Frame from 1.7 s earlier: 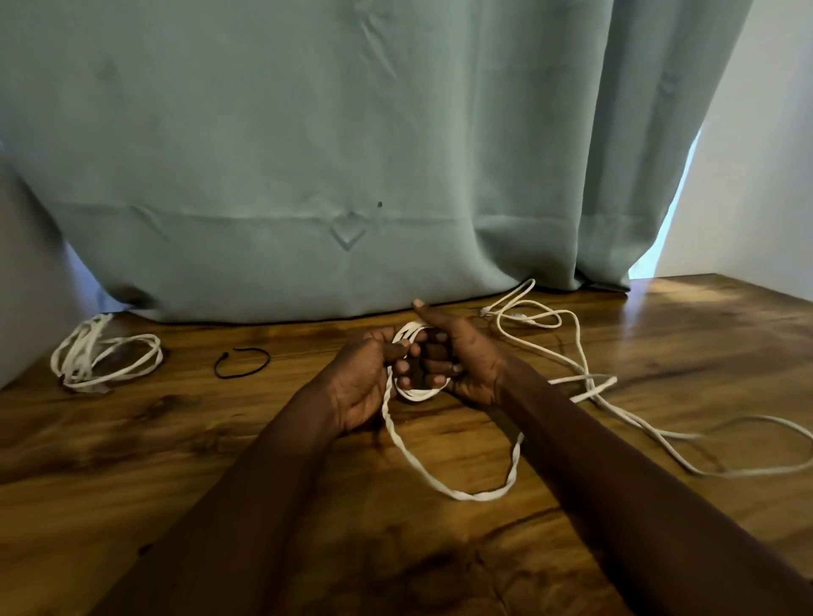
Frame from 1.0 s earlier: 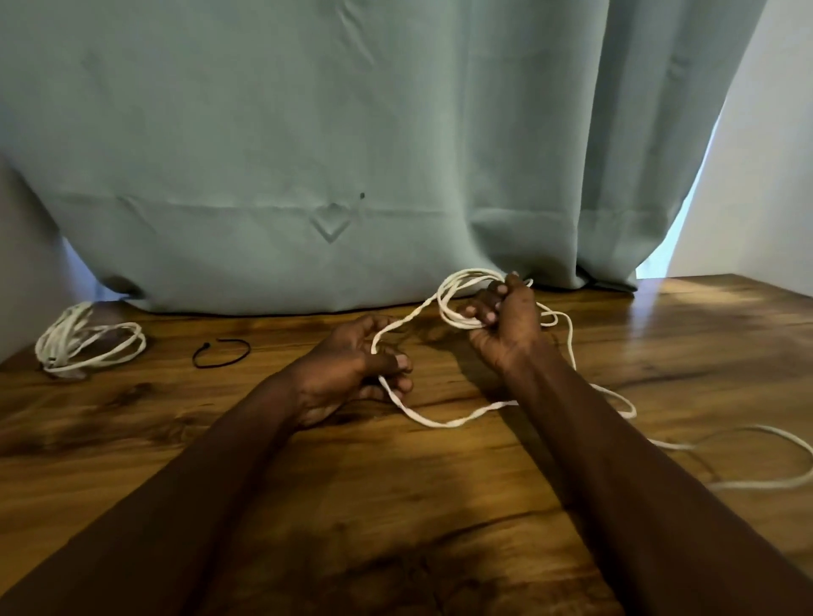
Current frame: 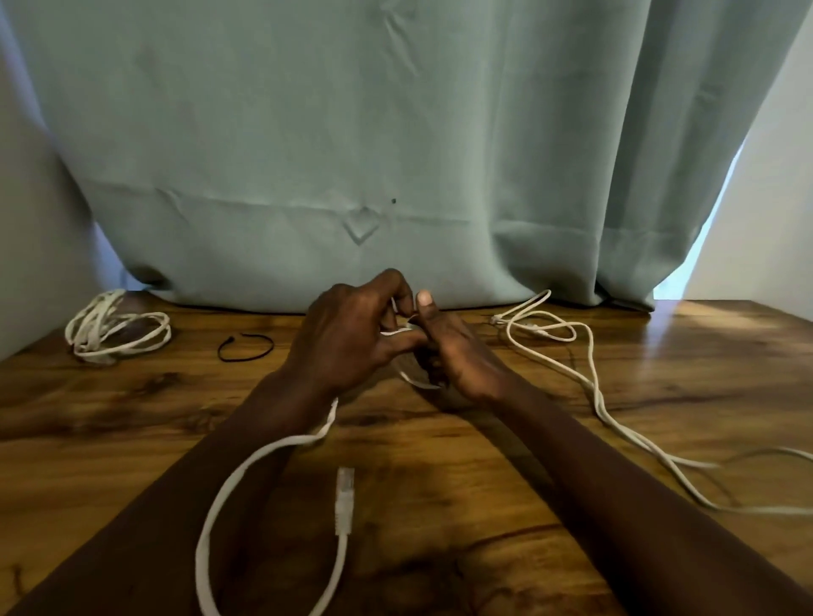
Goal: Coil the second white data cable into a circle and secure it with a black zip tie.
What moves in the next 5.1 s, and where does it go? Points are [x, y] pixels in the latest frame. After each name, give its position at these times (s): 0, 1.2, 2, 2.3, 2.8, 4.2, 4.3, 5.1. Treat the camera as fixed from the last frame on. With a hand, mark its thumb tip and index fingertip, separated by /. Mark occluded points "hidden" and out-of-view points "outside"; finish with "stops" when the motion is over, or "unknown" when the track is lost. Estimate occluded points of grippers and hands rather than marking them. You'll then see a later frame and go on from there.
white data cable: [406, 349] [385, 374] [460, 325] [459, 336] [475, 328] [411, 356] [418, 352] [393, 365]
left hand: [433, 336]/[407, 311] [384, 283]/[399, 312] [375, 332]/[394, 319] [357, 320]/[360, 323] [434, 363]/[439, 351] [393, 297]/[410, 313] [394, 300]/[419, 308] [371, 311]/[398, 310]
right hand: [421, 288]/[406, 348] [386, 320]/[394, 347] [491, 291]/[500, 308] [484, 301]/[499, 315] [509, 287]/[488, 309] [433, 299]/[447, 338] [444, 298]/[456, 332] [410, 321]/[398, 345]

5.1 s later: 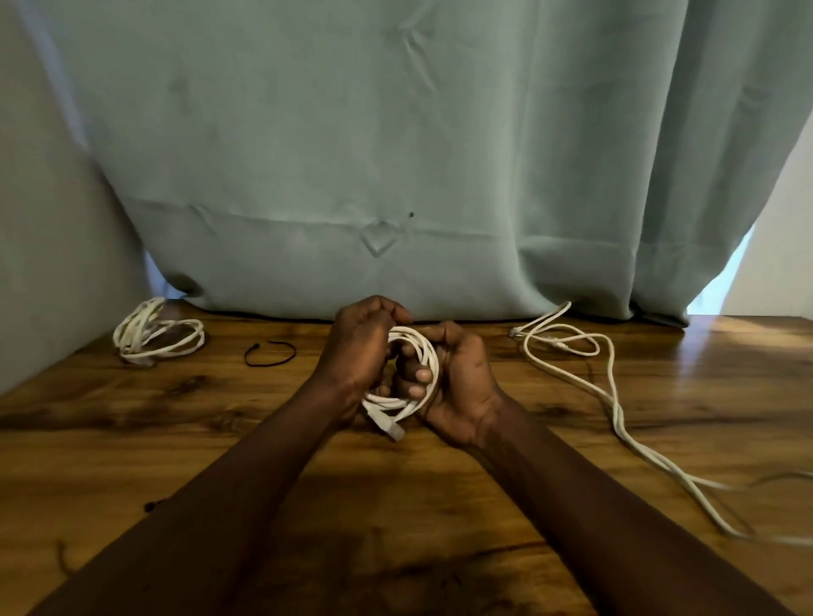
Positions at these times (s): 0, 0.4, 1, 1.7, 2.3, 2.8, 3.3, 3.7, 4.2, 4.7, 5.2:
white data cable: [404, 375] [392, 374] [369, 389] [401, 371] [398, 373] [404, 383] [391, 382] [392, 392] [417, 381] [412, 382] [407, 381]
black zip tie: [271, 356] [271, 356] [317, 354] [367, 351] [387, 354] [393, 348] [366, 357] [369, 362] [399, 361] [397, 347] [389, 344]
left hand: [385, 322]/[411, 322] [381, 317]/[397, 318] [295, 357]/[279, 356] [358, 351]/[372, 344] [377, 359]/[386, 339] [394, 352]/[393, 335] [391, 355]/[383, 322] [403, 366]/[391, 321] [373, 325]/[370, 324] [367, 317]/[361, 298] [378, 333]/[383, 324]
right hand: [421, 333]/[408, 356] [405, 303]/[404, 350] [391, 321]/[400, 365] [431, 316]/[424, 351] [427, 315]/[415, 346] [414, 328]/[414, 361] [398, 323]/[381, 351] [389, 335]/[383, 339] [420, 324]/[421, 329] [403, 328]/[403, 330] [385, 332]/[401, 293]

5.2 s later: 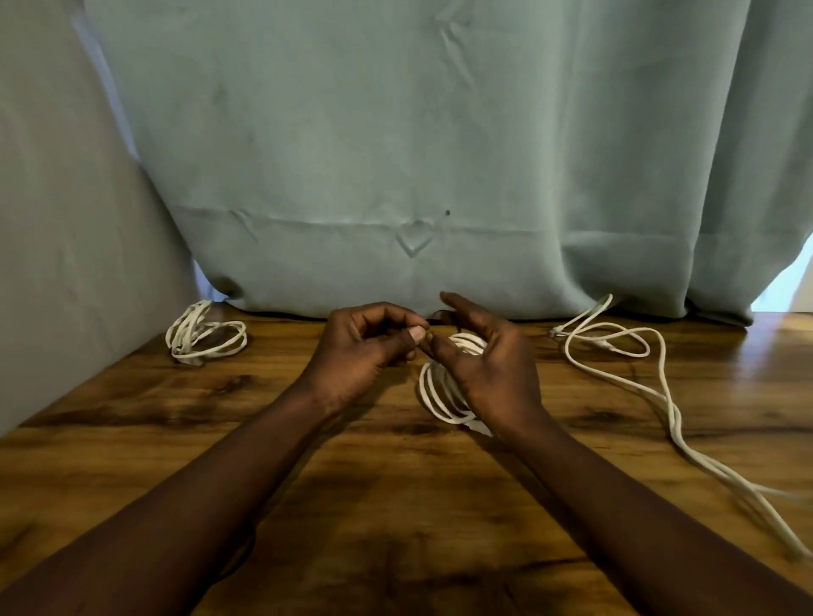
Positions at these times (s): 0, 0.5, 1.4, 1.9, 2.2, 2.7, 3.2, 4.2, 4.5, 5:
white data cable: [447, 384] [451, 384] [449, 379] [448, 381] [447, 381] [460, 354] [438, 393] [416, 416] [403, 418] [370, 432]
black zip tie: [431, 345] [435, 365] [421, 372] [431, 369] [429, 369] [428, 369] [421, 350] [373, 355] [367, 353] [360, 367]
left hand: [418, 334]/[422, 325] [422, 332]/[414, 311] [426, 338]/[419, 313] [425, 330]/[410, 332] [422, 331]/[407, 330] [424, 329]/[418, 334] [395, 314]/[401, 318] [305, 304]/[320, 303] [305, 317]/[320, 308] [313, 328]/[326, 322]
right hand: [425, 333]/[440, 294] [437, 328]/[433, 320] [435, 331]/[427, 322] [433, 329]/[426, 320] [432, 329]/[425, 324] [434, 333]/[428, 325] [427, 332]/[426, 332] [397, 353]/[380, 366] [383, 356]/[371, 364] [354, 369]/[354, 375]

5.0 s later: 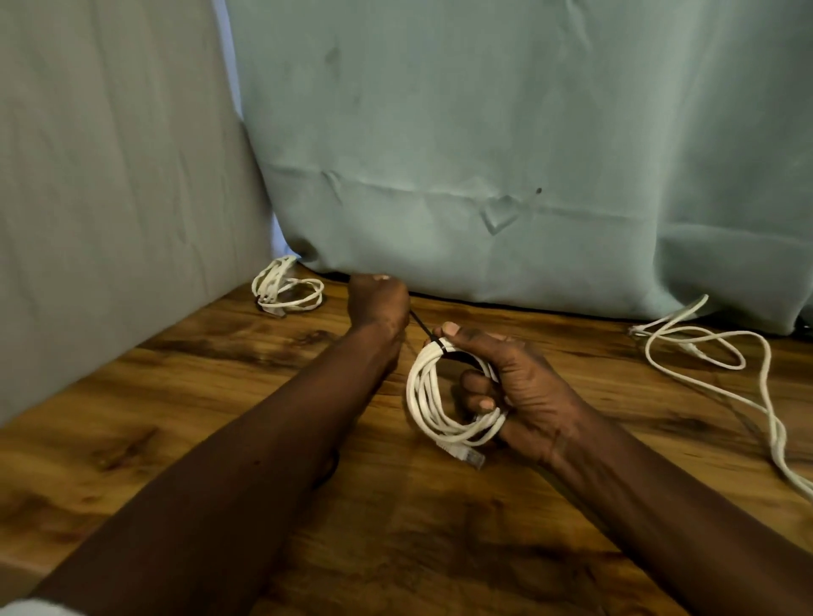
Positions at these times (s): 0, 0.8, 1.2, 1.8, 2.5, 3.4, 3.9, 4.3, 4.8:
white data cable: [452, 396] [499, 380] [490, 373] [482, 372] [479, 386] [485, 383] [484, 367] [491, 365] [482, 368]
black zip tie: [432, 337] [504, 323] [484, 315] [477, 308] [472, 320] [480, 315] [491, 324] [504, 328] [492, 325]
left hand: [392, 293]/[403, 288] [492, 313]/[493, 309] [479, 312]/[482, 310] [477, 306]/[470, 304] [461, 312]/[464, 308] [469, 289]/[470, 282] [486, 305]/[499, 296] [493, 334]/[502, 313] [483, 298]/[485, 293]
right hand: [443, 333]/[440, 340] [502, 318]/[507, 327] [497, 317]/[496, 323] [491, 317]/[485, 326] [484, 328]/[482, 334] [487, 328]/[487, 333] [505, 321]/[497, 329] [512, 324]/[504, 329] [500, 322]/[495, 330]

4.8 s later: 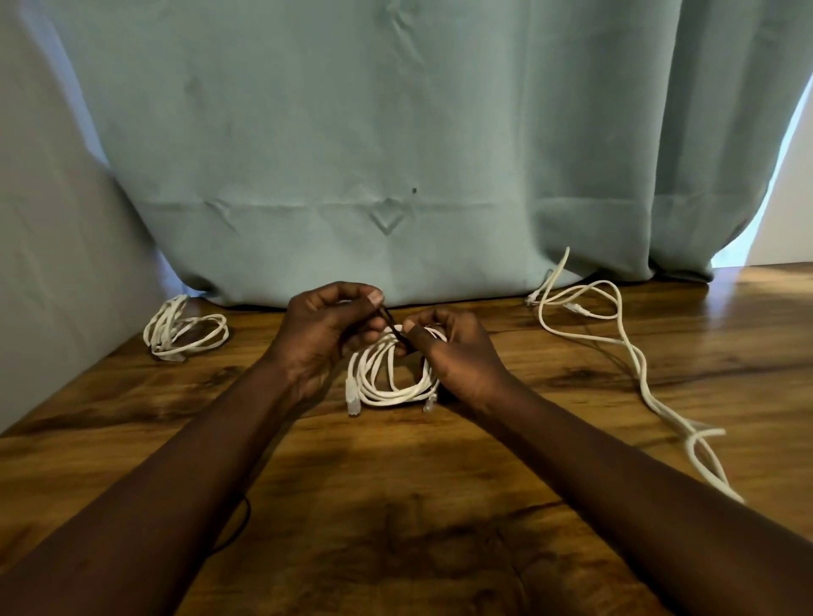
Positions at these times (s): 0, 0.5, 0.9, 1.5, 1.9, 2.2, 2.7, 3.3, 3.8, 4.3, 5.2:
white data cable: [394, 370] [398, 366] [398, 370] [401, 365] [397, 376] [394, 380] [391, 382] [393, 383] [390, 382] [369, 389] [372, 394]
black zip tie: [394, 326] [394, 325] [393, 327] [394, 324] [392, 336] [391, 341] [382, 339] [375, 323] [364, 326] [347, 327] [357, 342]
left hand: [379, 302]/[381, 298] [401, 341]/[395, 294] [400, 341]/[401, 335] [392, 335]/[406, 329] [394, 336]/[397, 330] [389, 340]/[393, 342] [390, 338]/[393, 335] [381, 340]/[382, 329] [354, 328]/[363, 322] [336, 317]/[345, 313] [348, 317]/[353, 314]
right hand: [402, 322]/[400, 330] [406, 318]/[400, 326] [400, 322]/[399, 325] [402, 324]/[400, 320] [396, 331]/[380, 328] [394, 331]/[380, 330] [386, 365]/[374, 330] [381, 345]/[375, 322] [379, 347]/[378, 333] [368, 347]/[355, 358] [367, 347]/[353, 383]

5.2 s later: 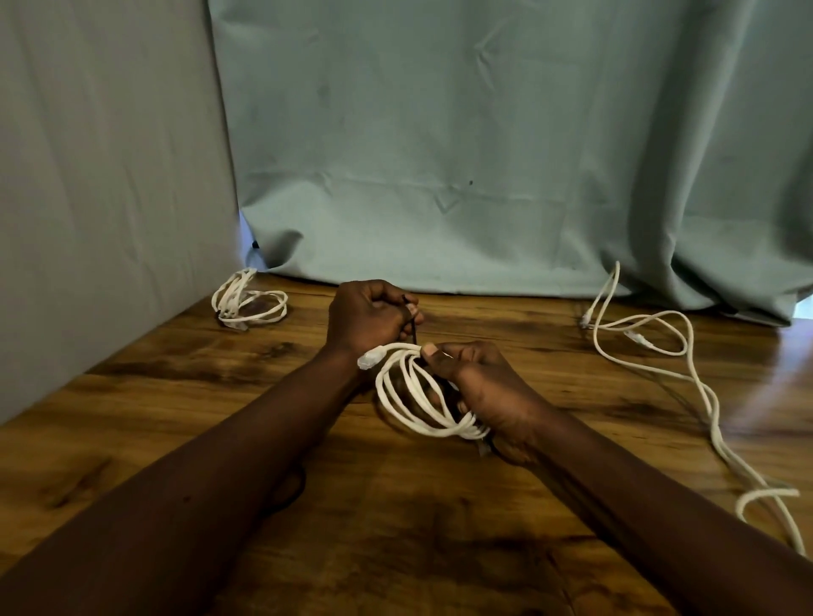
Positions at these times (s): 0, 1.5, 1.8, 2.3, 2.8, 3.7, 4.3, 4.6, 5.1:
white data cable: [426, 391] [450, 383] [450, 387] [455, 380] [452, 384] [454, 396] [473, 373] [466, 374] [461, 377]
black zip tie: [415, 338] [452, 338] [450, 341] [456, 339] [450, 338] [448, 350] [468, 336] [462, 336] [462, 342]
left hand: [407, 313]/[414, 310] [454, 353]/[454, 325] [452, 357]/[467, 351] [441, 328]/[448, 329] [446, 330]/[437, 331] [450, 327]/[442, 329] [454, 317]/[461, 303] [441, 321]/[459, 316] [441, 328]/[464, 326]
right hand: [427, 344]/[408, 378] [460, 333]/[446, 359] [452, 324]/[436, 348] [460, 325]/[446, 338] [455, 334]/[462, 345] [452, 344]/[460, 355] [466, 328]/[452, 331] [465, 327]/[470, 333] [462, 330]/[468, 338]

